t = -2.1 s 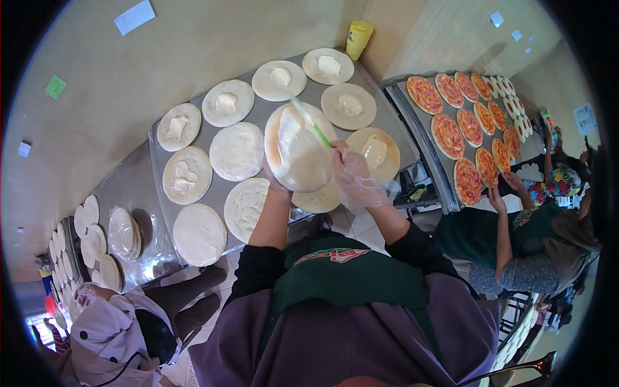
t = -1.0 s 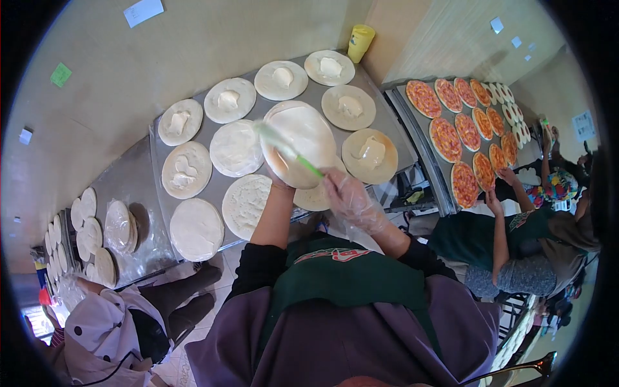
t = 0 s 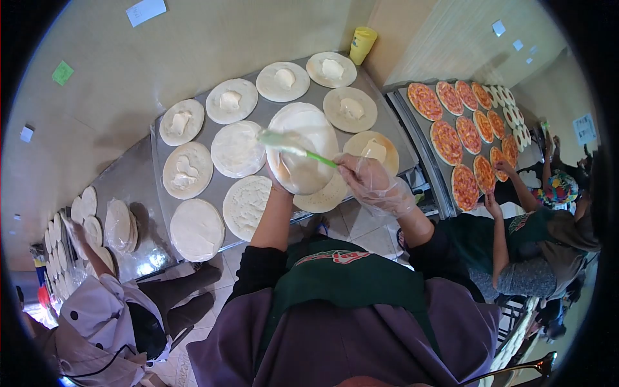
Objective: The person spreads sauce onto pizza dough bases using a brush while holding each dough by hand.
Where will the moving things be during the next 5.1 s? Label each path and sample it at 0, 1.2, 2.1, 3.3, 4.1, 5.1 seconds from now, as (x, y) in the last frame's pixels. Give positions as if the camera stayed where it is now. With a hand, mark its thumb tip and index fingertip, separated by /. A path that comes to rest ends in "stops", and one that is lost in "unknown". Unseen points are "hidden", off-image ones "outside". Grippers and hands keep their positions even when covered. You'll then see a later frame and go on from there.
green spatula: (302, 152) (294, 152) (288, 138) (280, 158) (299, 159) (273, 170)
pizza base with browned edge: (302, 148) (287, 142) (289, 149) (290, 147) (280, 145) (273, 137)
left hand: (267, 145)/(288, 129) (254, 138)/(272, 120) (252, 141)/(273, 127) (257, 138)/(281, 125) (243, 138)/(265, 120) (237, 136)/(256, 114)
right hand: (346, 166)/(341, 163) (323, 181)/(319, 177) (325, 168)/(321, 163) (326, 174)/(321, 167) (341, 173)/(338, 170) (315, 195)/(314, 187)

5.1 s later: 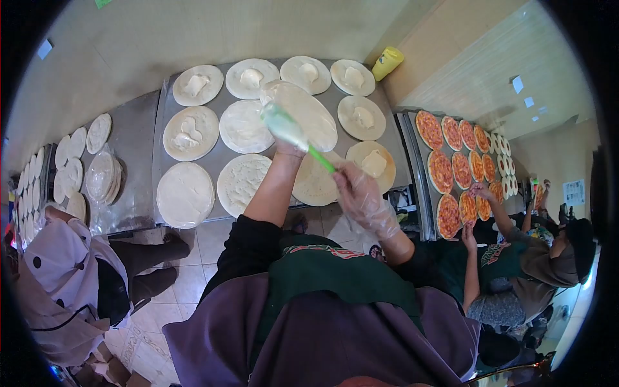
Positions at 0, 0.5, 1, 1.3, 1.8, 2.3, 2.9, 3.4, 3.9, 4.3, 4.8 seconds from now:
green spatula: (303, 144) (290, 139) (291, 144) (327, 110) (228, 176) (265, 127) (235, 201) (285, 142) (303, 140) (284, 187) (336, 161)
pizza base with browned edge: (301, 117) (297, 110) (288, 106) (278, 109) (242, 122) (211, 127) (210, 130) hidden hidden hidden hidden
left hand: (268, 106)/(291, 92) (268, 105)/(286, 89) (252, 94)/(275, 76) (233, 101)/(262, 79) (202, 121)/(226, 96) (166, 133)/(190, 103) (168, 132)/(193, 102) unknown
right hand: (337, 177)/(337, 170) (328, 168)/(327, 161) (334, 175)/(332, 167) (352, 148)/(349, 144) (276, 205)/(270, 193) (300, 173)/(297, 163) (281, 223)/(275, 214) (320, 177)/(316, 169) (327, 182)/(325, 176) (322, 214)/(318, 207) (358, 189)/(355, 184)

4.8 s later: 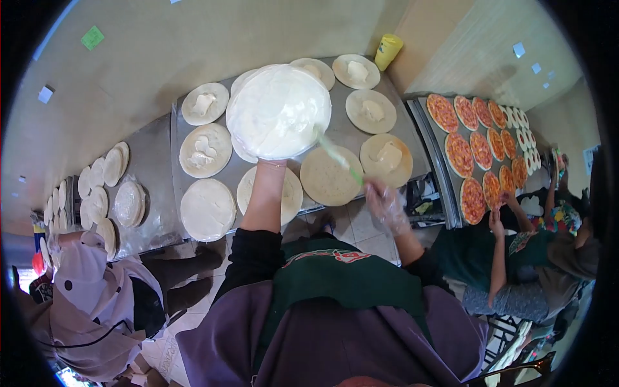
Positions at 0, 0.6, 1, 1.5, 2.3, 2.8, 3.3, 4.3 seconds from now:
green spatula: (342, 162) (391, 143) (405, 148) (401, 138) (433, 151) (439, 141) (416, 122) (317, 176)
pale pizza base: (370, 111) (370, 111) (370, 111) (370, 111) (373, 109) (384, 100) (381, 108) (287, 130)
right hand: (368, 186)/(364, 182) (401, 172)/(393, 174) (414, 173)/(407, 174) (411, 161)/(405, 163) (436, 173)/(429, 174) (443, 169)/(439, 166) (431, 150)/(429, 145) (357, 195)/(352, 188)

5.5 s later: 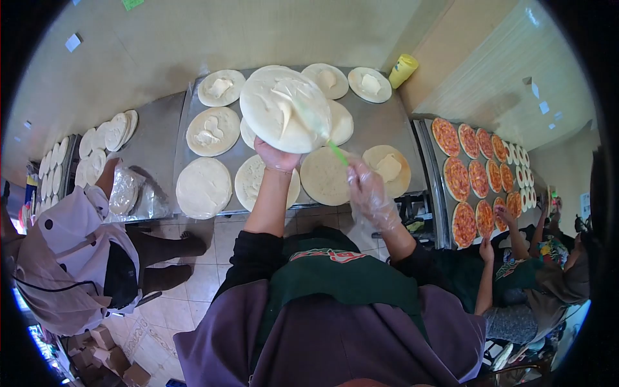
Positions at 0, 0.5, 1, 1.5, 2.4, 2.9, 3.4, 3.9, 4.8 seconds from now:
green spatula: (323, 136) (307, 136) (317, 128) (315, 125) (285, 152) (298, 157) (292, 173) (294, 171) (328, 123)
pale pizza base: (285, 109) (275, 105) (280, 104) (285, 113) (274, 128) (267, 120) (267, 111) (253, 111) hidden
left hand: (256, 120)/(278, 99) (250, 119)/(272, 98) (251, 115)/(274, 93) (253, 113)/(280, 91) (246, 121)/(274, 104) (238, 110)/(264, 92) (235, 105)/(260, 86) (222, 116)/(244, 93) unknown
right hand: (345, 176)/(343, 167) (333, 177)/(330, 167) (338, 167)/(336, 157) (336, 166)/(333, 156) (318, 183)/(314, 170) (337, 184)/(330, 176) (332, 193)/(326, 184) (330, 196)/(326, 188) (355, 160)/(354, 153)

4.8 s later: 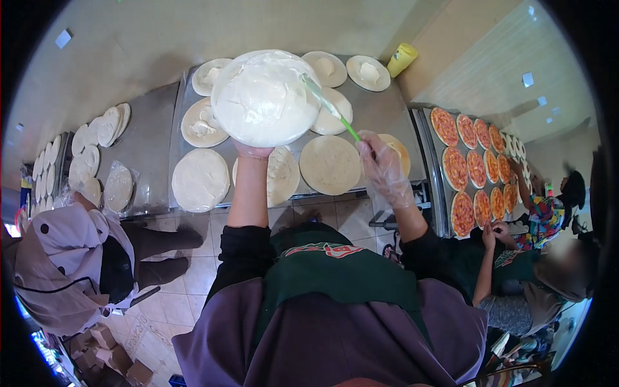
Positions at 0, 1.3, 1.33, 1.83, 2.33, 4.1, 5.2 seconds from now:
green spatula: (334, 111) (332, 150) (326, 160) (364, 108) (325, 108) (322, 120) (310, 116)
pale pizza base: hidden (274, 96) (273, 96) (305, 110) (335, 119) hidden hidden
right hand: (361, 149)/(360, 143) (360, 177)/(359, 174) (357, 183)/(356, 179) (376, 146)/(372, 143) (362, 136)/(358, 132) (347, 152)/(341, 147) (350, 139)/(345, 134)

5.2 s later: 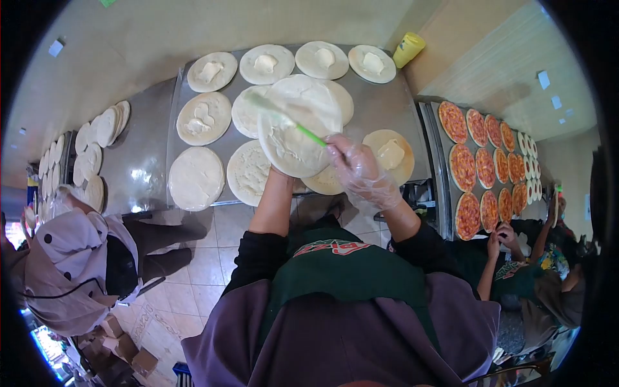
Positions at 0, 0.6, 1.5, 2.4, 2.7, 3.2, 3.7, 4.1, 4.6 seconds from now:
green spatula: (290, 122) (250, 157) (260, 158) (237, 174) (248, 161) (288, 125) (275, 142) (286, 135) (284, 142)
pale pizza base: hidden (248, 163) (189, 239) (241, 135) (262, 128) (264, 117) (277, 124) (274, 132) (279, 135)
right hand: (335, 146)/(330, 140) (286, 178)/(283, 173) (284, 173)/(279, 168) (293, 177)/(281, 167) (303, 169)/(293, 159) (328, 153)/(326, 148) (324, 166)/(319, 160) (339, 163)/(334, 156) (337, 158)/(330, 152)

